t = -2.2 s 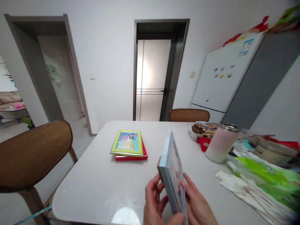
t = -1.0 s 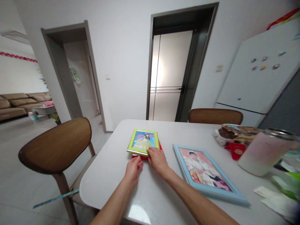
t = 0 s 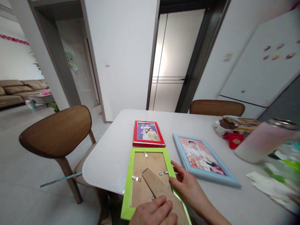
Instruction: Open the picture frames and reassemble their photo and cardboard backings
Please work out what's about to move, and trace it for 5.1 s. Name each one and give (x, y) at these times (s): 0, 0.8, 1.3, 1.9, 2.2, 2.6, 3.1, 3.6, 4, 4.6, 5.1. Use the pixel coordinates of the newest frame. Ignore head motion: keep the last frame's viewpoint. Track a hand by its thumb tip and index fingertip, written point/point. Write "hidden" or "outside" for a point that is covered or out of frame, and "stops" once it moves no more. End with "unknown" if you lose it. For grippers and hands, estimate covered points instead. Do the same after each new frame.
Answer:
lime green picture frame: (151, 184) (149, 180) (148, 181) (150, 179) (150, 180) (149, 179) (153, 179) (155, 180) (161, 181) (161, 178) (159, 180)
tan backing board with stand: (151, 179) (149, 177) (147, 174) (147, 179) (147, 180) (147, 176) (150, 176) (124, 164) (112, 171) (104, 169) (104, 169)
photo of woman on blue background: hidden hidden hidden hidden hidden hidden hidden (155, 178) (161, 178) (142, 160) (131, 173)
left hand: (174, 223)/(176, 218) (131, 178)/(133, 161) (130, 178)/(132, 162) (131, 179)/(134, 161) (131, 179)/(134, 160) (131, 179)/(135, 160) (138, 175)/(136, 160) (117, 158)/(119, 159) (105, 162)/(102, 153) (137, 180)/(138, 157) (116, 187)/(115, 172)
right hand: (169, 175)/(168, 159) (162, 169)/(158, 168) (136, 174)/(135, 175) (145, 154)/(144, 154) (145, 160)/(141, 155) (151, 196)/(148, 197) (158, 182)/(151, 172) (166, 169)/(167, 159) (176, 170)/(173, 155) (174, 166)/(176, 153) (174, 170)/(173, 162)

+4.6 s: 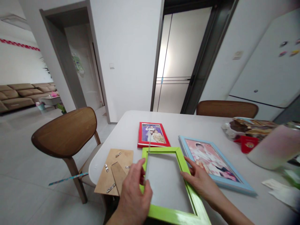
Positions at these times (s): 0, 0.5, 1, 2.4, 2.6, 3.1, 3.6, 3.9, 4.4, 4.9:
tan backing board with stand: (115, 172) (115, 172) (115, 172) (115, 172) (115, 171) (119, 169) (164, 177) (164, 176) (165, 176) (161, 173)
photo of woman on blue background: (148, 162) (137, 175) (134, 173) (163, 178) (164, 179) (164, 179) hidden hidden hidden hidden
left hand: (144, 183)/(144, 160) (122, 188)/(120, 174) (135, 203)/(143, 176) (151, 214)/(155, 186) (118, 203)/(124, 175) (113, 189)/(114, 174) (159, 207)/(159, 191) (163, 213)/(160, 193) (166, 224)/(160, 200) outside/(158, 202)
right hand: (181, 170)/(183, 156) (181, 174)/(179, 166) (145, 169)/(141, 161) (173, 167)/(174, 167) (167, 167)/(167, 161) (126, 189)/(123, 170) (181, 201)/(172, 185) (177, 193)/(171, 182) (182, 177)/(176, 175) (154, 176)/(149, 176)

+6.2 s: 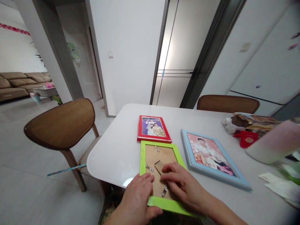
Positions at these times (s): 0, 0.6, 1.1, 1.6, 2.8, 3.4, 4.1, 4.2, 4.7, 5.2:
lime green picture frame: (163, 173) (168, 174) (230, 162) (217, 149) (213, 155) stops
tan backing board with stand: (161, 171) (168, 172) (218, 159) (215, 149) hidden hidden hidden hidden hidden hidden
photo of woman on blue background: hidden hidden hidden (217, 148) (213, 153) stops
larger red picture frame: (153, 128) (153, 128) (153, 128) (153, 128) (160, 160) (158, 174) stops
left hand: (160, 217)/(155, 194) (168, 216)/(165, 199) (229, 210)/(202, 172) (201, 162)/(196, 148) (151, 159)/(145, 143) (137, 173)/(135, 156) (137, 176)/(136, 156) (137, 175)/(136, 156) (137, 176)/(136, 155) (137, 173)/(136, 154)
right hand: (168, 178)/(160, 180) (196, 180)/(188, 167) unknown

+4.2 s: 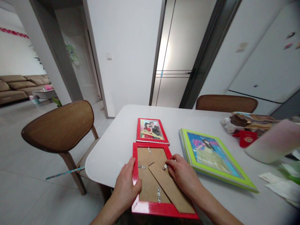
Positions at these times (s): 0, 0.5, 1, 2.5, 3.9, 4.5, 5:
larger red picture frame: (157, 177) (155, 177) (156, 177) (163, 180) stops
brown backing board with stand: (157, 174) (154, 174) (154, 176) (129, 166) (105, 169) stops
purple wedding photo card: (153, 128) (153, 128) (153, 128) (153, 128) (133, 171) (134, 172) (137, 154)
left hand: (136, 178)/(135, 158) (137, 179)/(136, 158) (137, 176)/(135, 156) (120, 159)/(119, 162) (116, 182)/(116, 167) (126, 192)/(128, 172) (135, 168)/(133, 153)
right hand: (170, 166)/(165, 165) (141, 161)/(141, 165) (151, 154)/(148, 149) (170, 170)/(168, 160) (179, 172)/(177, 161) (161, 170)/(161, 157) (152, 158)/(149, 149)

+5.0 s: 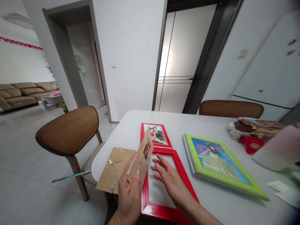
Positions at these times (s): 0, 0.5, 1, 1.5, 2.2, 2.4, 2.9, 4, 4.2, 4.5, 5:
larger red picture frame: (168, 183) (168, 182) (166, 182) (166, 182) (165, 181) (165, 181) (165, 181) (162, 176) stops
brown backing board with stand: (116, 170) (116, 170) (116, 170) (116, 170) (121, 171) (126, 164) (165, 176) (162, 171) (162, 170) (160, 169) (156, 172)
purple wedding photo card: (142, 157) (171, 181) (170, 178) (169, 178) (166, 179) (224, 160) stops
left hand: (140, 171)/(138, 156) (141, 195)/(141, 174) (143, 202)/(144, 180) (143, 201)/(145, 180) (108, 187)/(118, 172) (114, 182)/(123, 170) (173, 208)/(176, 192) (158, 222)/(154, 199) stops
right hand: (156, 161)/(153, 153) (178, 170)/(174, 158) (177, 169)/(172, 156) (174, 167)/(168, 156) (170, 169)/(168, 161) (162, 177)/(157, 161) (187, 212)/(179, 184) (173, 189)/(166, 178) (167, 199)/(160, 199) (160, 194)/(160, 199) (164, 195)/(158, 192)

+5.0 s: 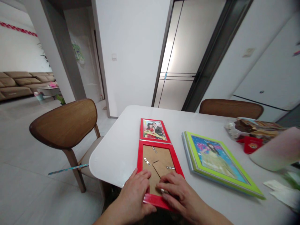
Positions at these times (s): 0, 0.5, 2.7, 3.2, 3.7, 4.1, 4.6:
larger red picture frame: (160, 173) (162, 174) (223, 159) stops
smaller red frame with couple photo: (154, 131) (154, 131) (158, 129) (155, 172) (148, 159) (156, 163) (158, 164)
left hand: (155, 216)/(151, 194) (156, 216)/(152, 194) (167, 150)/(163, 138) (165, 215)/(163, 197) (140, 178)/(129, 158) (143, 186)/(139, 167) (148, 195)/(149, 173)
right hand: (164, 192)/(157, 188) (145, 164)/(146, 170) (201, 161)/(195, 150) (181, 167)/(178, 154) (154, 182)/(152, 163) (162, 184)/(157, 172) (155, 181)/(149, 181)

